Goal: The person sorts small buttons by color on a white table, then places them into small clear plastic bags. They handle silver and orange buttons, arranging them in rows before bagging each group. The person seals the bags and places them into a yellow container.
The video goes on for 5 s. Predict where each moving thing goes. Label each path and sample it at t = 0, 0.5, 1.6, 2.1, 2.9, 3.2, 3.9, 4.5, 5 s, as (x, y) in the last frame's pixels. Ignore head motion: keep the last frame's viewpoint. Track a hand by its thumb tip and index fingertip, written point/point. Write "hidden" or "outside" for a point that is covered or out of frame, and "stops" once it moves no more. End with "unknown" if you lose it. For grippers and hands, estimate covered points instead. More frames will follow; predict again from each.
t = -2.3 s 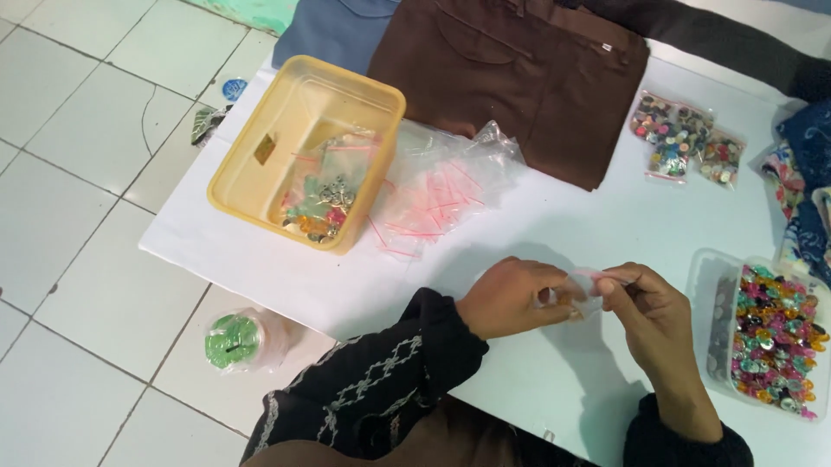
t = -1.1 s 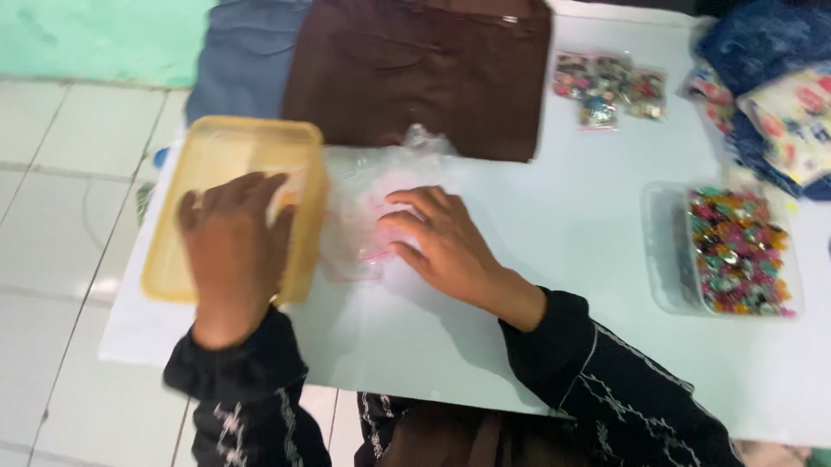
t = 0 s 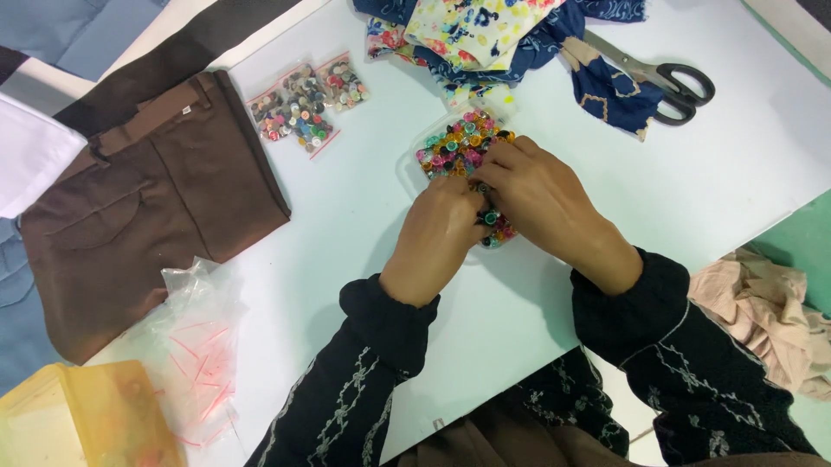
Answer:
left hand: (483, 223)/(478, 213) (482, 186)/(488, 175) (489, 184)/(491, 175) (468, 210)/(473, 195) (319, 281)/(323, 266) (417, 251)/(424, 234) (466, 217)/(460, 214) (465, 213)/(468, 212) (469, 214)/(469, 211)
right hand: (492, 192)/(483, 181) (511, 176)/(504, 167) (516, 186)/(509, 181) (502, 202)/(488, 195) (374, 270)/(369, 269) (501, 209)/(495, 201) (507, 207)/(497, 192) (504, 217)/(489, 203) (494, 208)/(485, 199)

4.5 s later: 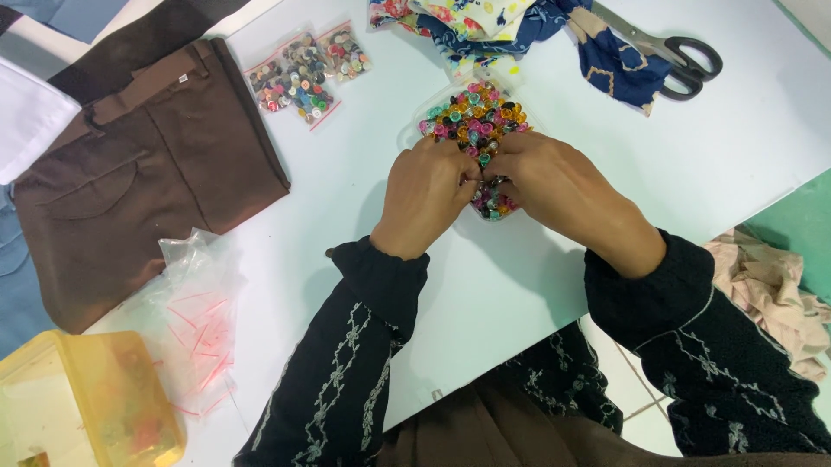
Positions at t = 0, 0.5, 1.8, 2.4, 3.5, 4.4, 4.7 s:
silver button: hidden hidden (330, 260) (330, 260) (330, 260) (336, 262) (348, 262)
left hand: (468, 185)/(471, 184) (472, 184)/(472, 182) (312, 263)/(311, 255) (318, 255)/(317, 248) (328, 253)/(330, 247) (340, 264)/(328, 253) (346, 268)/(336, 261)
right hand: (507, 190)/(492, 175) (497, 179)/(489, 170) (343, 246)/(334, 244) (353, 236)/(346, 235) (348, 239)/(345, 231) (345, 250)/(346, 244) (356, 263)/(356, 255)

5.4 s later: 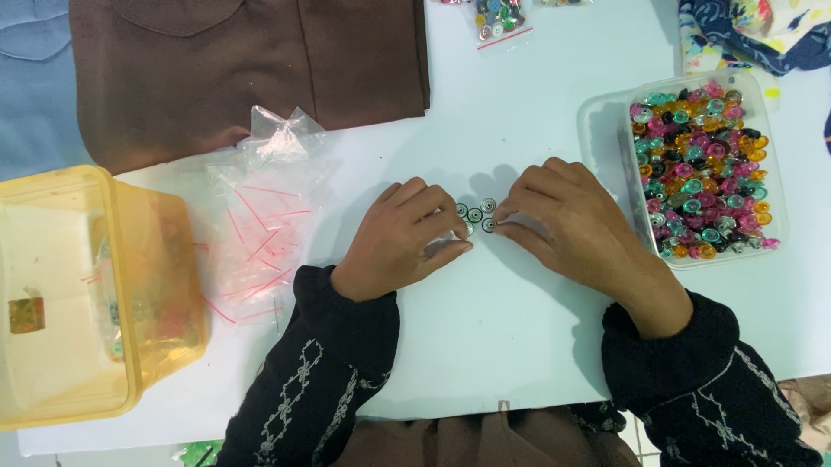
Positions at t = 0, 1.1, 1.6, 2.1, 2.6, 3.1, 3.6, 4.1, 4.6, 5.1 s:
silver button: (444, 219) (444, 219) (444, 219) (444, 219) (444, 219) (444, 219) (443, 214) (452, 213) (464, 214) (465, 211)
silver button: (460, 210) (459, 210) (459, 211) (459, 211) (460, 210) (468, 215) (475, 212) stops
silver button: (474, 215) (474, 215) (474, 215) (474, 216) (492, 208) stops
silver button: (488, 205) (490, 208) (505, 208) (510, 203) stops
left hand: (469, 240)/(466, 230) (460, 227)/(463, 201) (459, 225)/(462, 201) (458, 223)/(461, 200) (459, 221)/(457, 199) (463, 218)/(467, 206) (448, 215)/(449, 208) (456, 219)/(462, 202) (467, 217)/(473, 206) (474, 215)/(479, 201)
right hand: (497, 221)/(501, 218) (500, 212)/(497, 209) (510, 209)/(506, 202) (489, 220)/(479, 215) (496, 208)/(493, 202) (496, 213)/(488, 207) (485, 218)/(479, 218) (518, 215)/(511, 194) (509, 219)/(508, 200) (506, 218)/(501, 197)

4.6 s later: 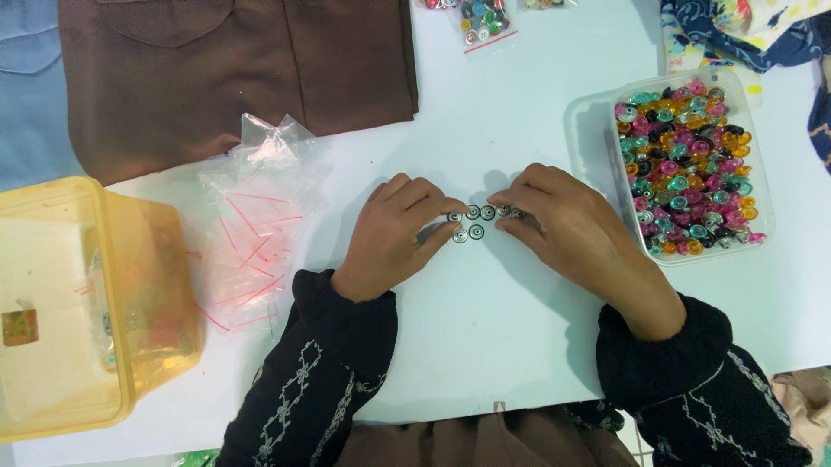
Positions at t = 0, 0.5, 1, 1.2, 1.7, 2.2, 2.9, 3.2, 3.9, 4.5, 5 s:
silver button: (454, 217) (455, 214) (453, 213) (452, 212) (451, 212) (450, 204) (446, 194) (443, 193) (445, 198) (447, 203) (459, 201)
silver button: (473, 211) (469, 213) (466, 210) (465, 207) (466, 206) (463, 194) (460, 192) (462, 191) stops
silver button: (488, 211) (485, 209) (479, 208) (478, 209) (480, 206) (479, 195) stops
silver button: (504, 209) (502, 211) (494, 206) (493, 205) (493, 201) (497, 190) stops
silver button: (515, 211) (511, 208) (506, 205) (505, 204) (504, 202) (509, 192) hidden hidden hidden (511, 195) (503, 196)
silver button: (460, 235) (460, 235) (460, 235) (460, 235) (460, 235) (460, 235) (460, 235) (460, 235) (474, 213) stops
silver button: (476, 232) (476, 232) (476, 232) (476, 232) (476, 232) (476, 232) (476, 232) (476, 232) (486, 212) stops
left hand: (457, 220)/(463, 208) (464, 217)/(469, 203) (475, 212)/(476, 201) (471, 210)/(472, 199) (474, 210)/(472, 197) (472, 205)/(471, 184) (464, 194)/(465, 182) (457, 195)/(458, 178) (474, 215)/(469, 203) (455, 210)/(447, 192) (467, 212)/(468, 183)
right hand: (499, 221)/(498, 201) (497, 220)/(491, 199) (496, 208)/(491, 199) (495, 207)/(495, 195) (495, 206)/(494, 193) (503, 199)/(501, 183) (498, 189)/(496, 180) (497, 202)/(496, 188) (491, 210)/(493, 205) (511, 200)/(508, 190) (504, 201)/(500, 185)

